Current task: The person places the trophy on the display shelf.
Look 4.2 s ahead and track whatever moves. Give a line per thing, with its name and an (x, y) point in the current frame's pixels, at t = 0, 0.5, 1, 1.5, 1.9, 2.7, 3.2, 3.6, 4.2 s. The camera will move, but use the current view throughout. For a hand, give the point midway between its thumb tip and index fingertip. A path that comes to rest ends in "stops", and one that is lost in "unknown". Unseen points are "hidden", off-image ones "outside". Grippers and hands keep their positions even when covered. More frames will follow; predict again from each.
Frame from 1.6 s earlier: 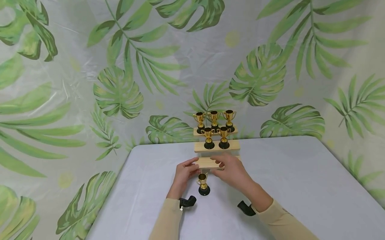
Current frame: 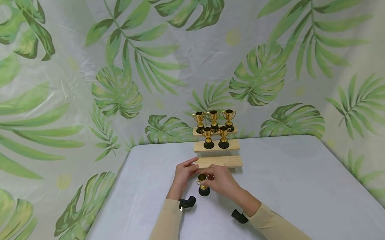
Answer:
small gold trophy with black base: (203, 185) (203, 185) (203, 185) (204, 186) (205, 183) (208, 176) (211, 169) (213, 165) (217, 158)
right hand: (202, 178) (203, 178) (203, 179) (203, 179) (204, 177) (208, 169) (211, 164) (213, 158) (217, 150)

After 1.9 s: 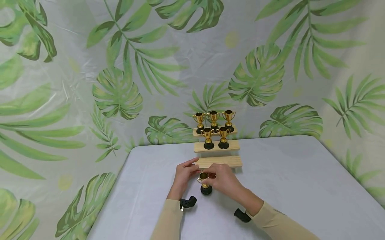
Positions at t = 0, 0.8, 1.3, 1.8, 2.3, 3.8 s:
small gold trophy with black base: (205, 183) (208, 176) (211, 170) (213, 165) (217, 158) (218, 155)
right hand: (204, 177) (209, 169) (211, 164) (214, 158) (218, 151) (218, 147)

